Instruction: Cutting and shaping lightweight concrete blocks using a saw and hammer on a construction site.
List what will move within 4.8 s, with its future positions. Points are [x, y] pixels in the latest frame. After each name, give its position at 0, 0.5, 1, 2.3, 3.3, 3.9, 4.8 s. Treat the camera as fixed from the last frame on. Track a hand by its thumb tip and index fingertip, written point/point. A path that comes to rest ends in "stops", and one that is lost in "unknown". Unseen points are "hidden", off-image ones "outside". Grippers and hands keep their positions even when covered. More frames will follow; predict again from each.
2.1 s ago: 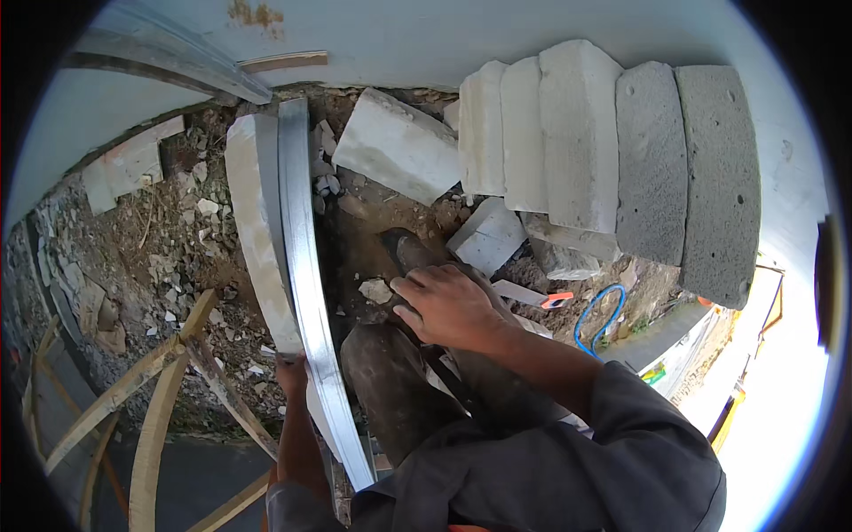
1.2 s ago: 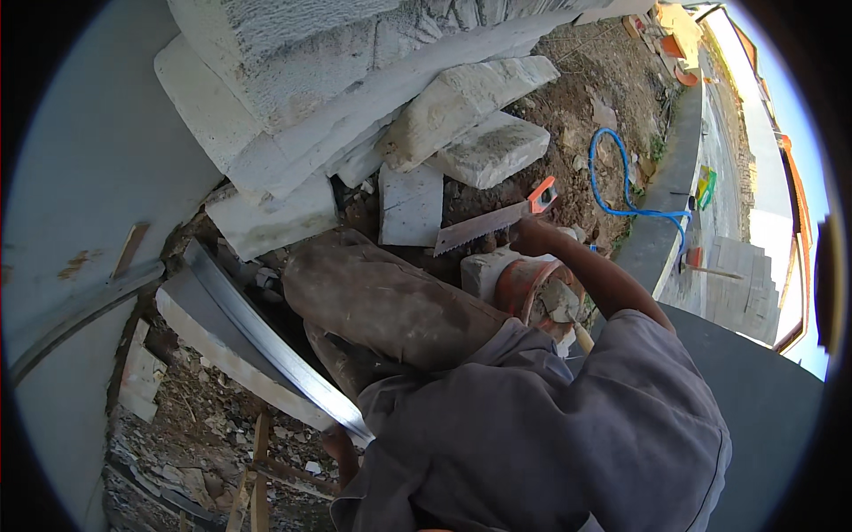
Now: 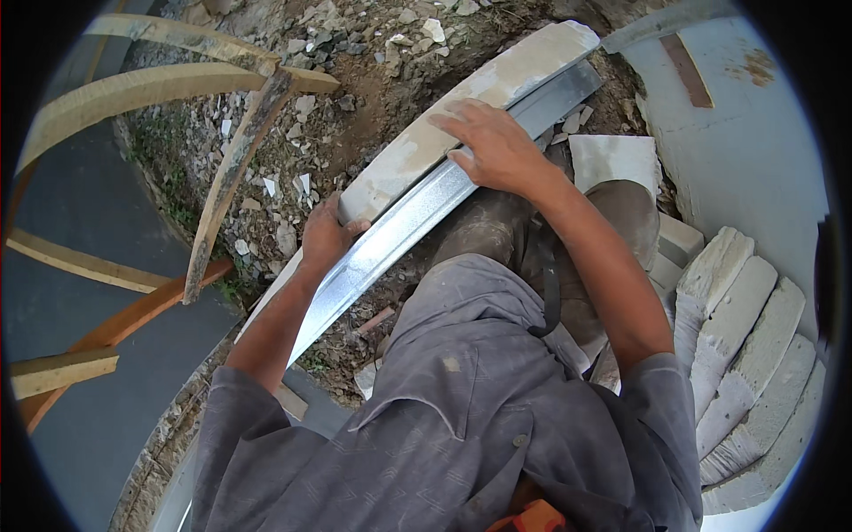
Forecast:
claw hammer: hidden hidden hidden [362, 162] [563, 125] [522, 82] [507, 92]
white concrete block with tan stains: [459, 113] [436, 133] [445, 132] [479, 102] [473, 103] [458, 118] [462, 110]
left hand: [367, 225]/[335, 196] [345, 233]/[337, 221] [370, 301]/[376, 296] [362, 209]/[347, 166] [389, 210]/[365, 170] [358, 238]/[352, 180] [351, 241]/[347, 188]
right hand: [458, 151]/[444, 121] [435, 164]/[417, 135] [434, 168]/[416, 140] [426, 133]/[425, 126] [583, 108]/[564, 104] [521, 79]/[517, 56] [521, 86]/[505, 82]

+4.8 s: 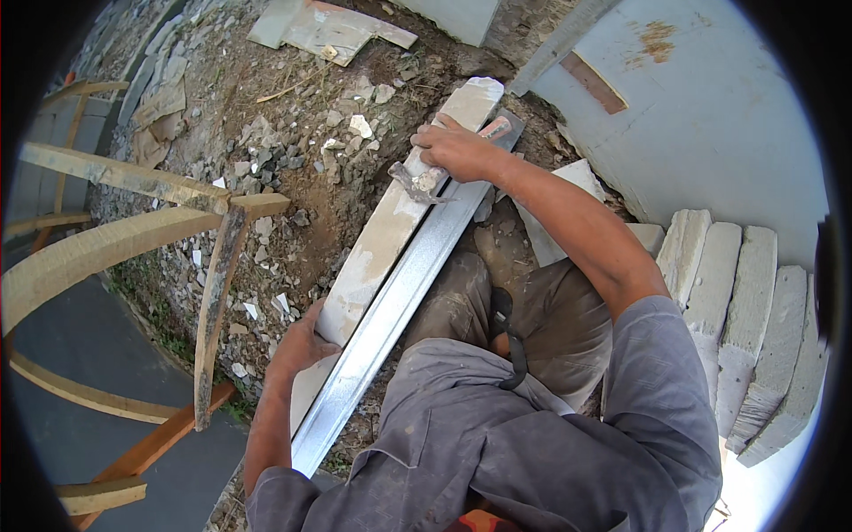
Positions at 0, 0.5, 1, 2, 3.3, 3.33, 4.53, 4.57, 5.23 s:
claw hammer: [439, 170] [508, 162] [494, 210] [484, 206] [491, 209] [493, 210] [517, 196] [520, 195] [394, 252]
white concrete block with tan stains: [403, 202] [429, 164] [429, 162] [428, 162] [428, 160] [428, 161] [411, 201] stops
left hand: [338, 350]/[321, 302] [404, 259]/[368, 215] [405, 260]/[366, 219] [406, 259]/[363, 218] [409, 260]/[365, 217] [408, 260]/[364, 217] [362, 309]/[341, 269] [359, 320]/[339, 280] [349, 341]/[329, 301]
right hand: [449, 161]/[435, 162] [487, 152]/[494, 157] [482, 196]/[483, 203] [467, 192]/[471, 198] [487, 185]/[484, 194] [494, 186]/[489, 195] [521, 177]/[514, 180] [523, 176]/[516, 179] [406, 278]/[403, 248]

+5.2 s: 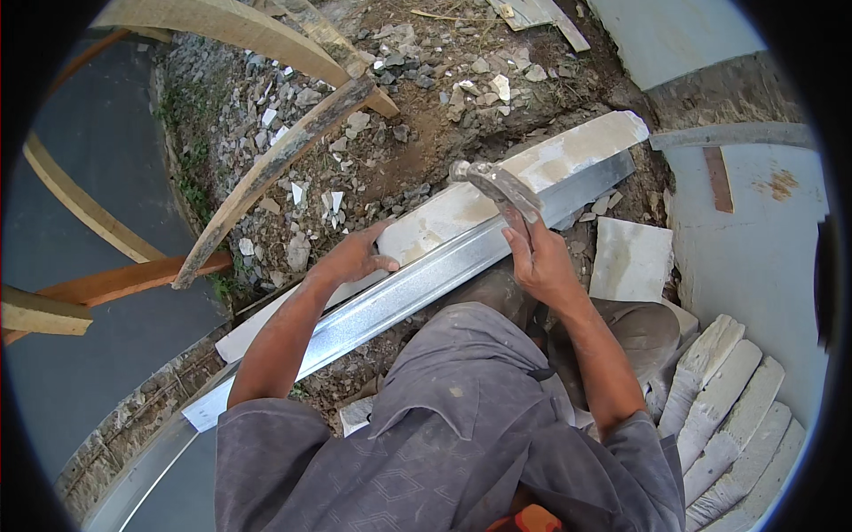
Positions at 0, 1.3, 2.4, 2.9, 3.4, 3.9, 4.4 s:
claw hammer: [510, 206] [573, 171] [641, 230] [572, 224] [581, 240] [589, 142] [552, 138]
long silver metal channel: [413, 286] [413, 286] [413, 286] [430, 277] [427, 296] [443, 288] [443, 288]
left hand: [396, 268]/[394, 220] [465, 224]/[455, 185] [412, 242]/[394, 210] [401, 287]/[389, 276] [403, 304]/[384, 298] [409, 270]/[393, 213] [401, 265]/[385, 218]
right hand: [510, 236]/[518, 208] [571, 204]/[582, 203] [622, 233]/[621, 237] [547, 212]/[551, 210] [554, 236]/[559, 234] [596, 171]/[598, 157] [586, 163]/[576, 151]

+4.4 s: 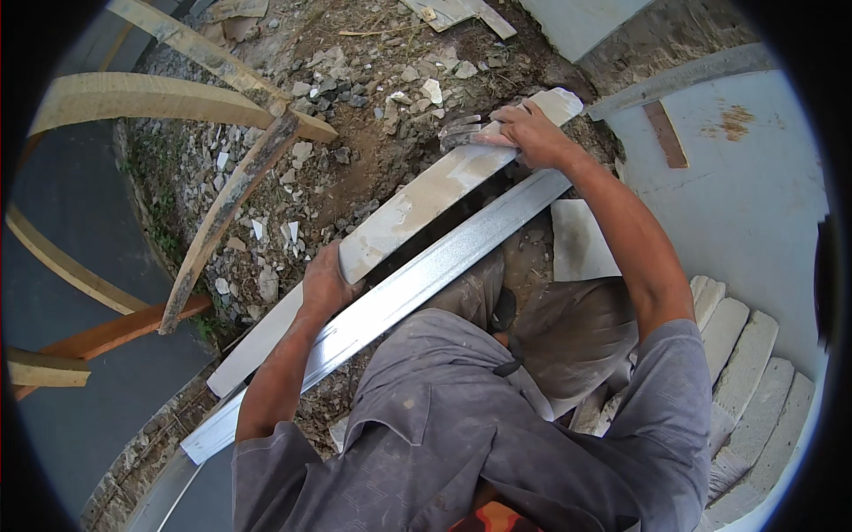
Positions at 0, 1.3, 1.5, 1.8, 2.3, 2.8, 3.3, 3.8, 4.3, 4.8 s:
claw hammer: [486, 134] [470, 214] [461, 219] [452, 227] [451, 218] [520, 165] [538, 171] [575, 189] [542, 176] [537, 148]
white concrete block with tan stains: [453, 180] [456, 181] [456, 183] [456, 182] [457, 182] [470, 167] [470, 166] [503, 145] [502, 147] [489, 157]
left hand: [359, 285]/[337, 242] [358, 290]/[342, 243] [358, 291]/[342, 243] [365, 287]/[346, 245] [361, 276]/[353, 238] [389, 266]/[376, 215] [389, 261]/[373, 215] [444, 216]/[427, 165] stops
right hand: [524, 152]/[512, 143] [486, 225]/[490, 210] [479, 248]/[489, 237] [475, 248]/[483, 236] [470, 246]/[478, 231] [518, 202]/[531, 199] [531, 187]/[533, 194] [565, 180]/[567, 177] [534, 173]/[541, 169] [535, 180]/[546, 152]

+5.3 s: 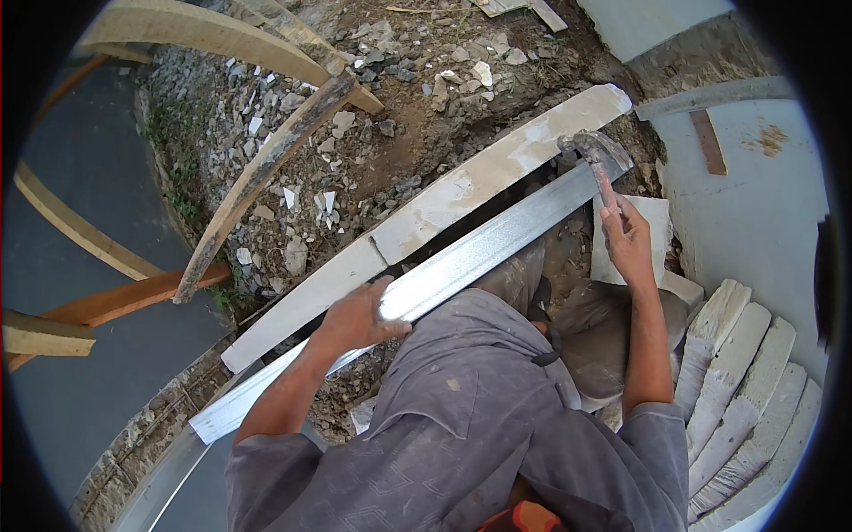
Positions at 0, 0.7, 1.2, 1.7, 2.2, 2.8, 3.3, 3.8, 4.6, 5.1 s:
claw hammer: [603, 180] [642, 172] [642, 160] [670, 170] [658, 163] [624, 178] [626, 177] [612, 163] [493, 257] [430, 279]
long silver metal channel: [419, 290] [423, 288] [424, 306] [355, 194] [261, 122] [336, 197] [355, 203] [337, 223] [352, 216] [341, 224]
left hand: [399, 323]/[379, 269] [394, 348]/[378, 290] [386, 374]/[384, 314] [213, 314]/[210, 187] [173, 266]/[156, 168] [303, 249]/[297, 198] [333, 248]/[324, 198] [349, 251]/[336, 201] [405, 263]/[393, 209] [397, 264]/[367, 220]
right hand: [601, 212]/[599, 199] [631, 201]/[627, 195] [625, 196]/[622, 183] [649, 194]/[649, 180] [640, 189]/[638, 178] [615, 209]/[619, 195] [616, 208]/[618, 194] [609, 198]/[610, 181] [524, 260]/[521, 245] [435, 276]/[441, 273]

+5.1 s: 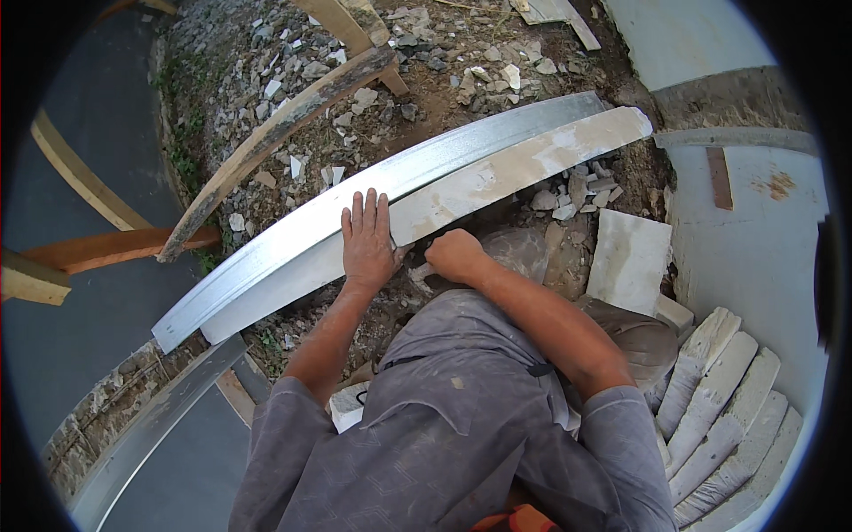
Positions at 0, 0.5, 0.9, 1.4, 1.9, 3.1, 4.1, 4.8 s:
claw hammer: [433, 267] [429, 265] [430, 265] [482, 247] [557, 251] [440, 296] [396, 280] [405, 261]
long silver metal channel: [353, 196] [351, 193] [360, 191] [402, 180] [455, 170] [498, 231] stops
white concrete block with tan stains: [522, 164] [522, 164] [522, 164] [522, 164] [522, 164] [511, 149] [509, 180] [495, 162]
left hand: [402, 247]/[381, 196] [403, 246]/[384, 197] [405, 244]/[384, 196] [399, 245]/[379, 198] [393, 245]/[371, 201] [405, 223]/[404, 165] [419, 236]/[419, 177] [407, 223]/[410, 166]
right hand: [438, 265]/[445, 263] [442, 263]/[446, 263] [444, 259]/[447, 260] [487, 261]/[492, 268] [547, 263]/[544, 269] [422, 285]/[416, 284] [372, 269]/[368, 276] [383, 256]/[382, 257]

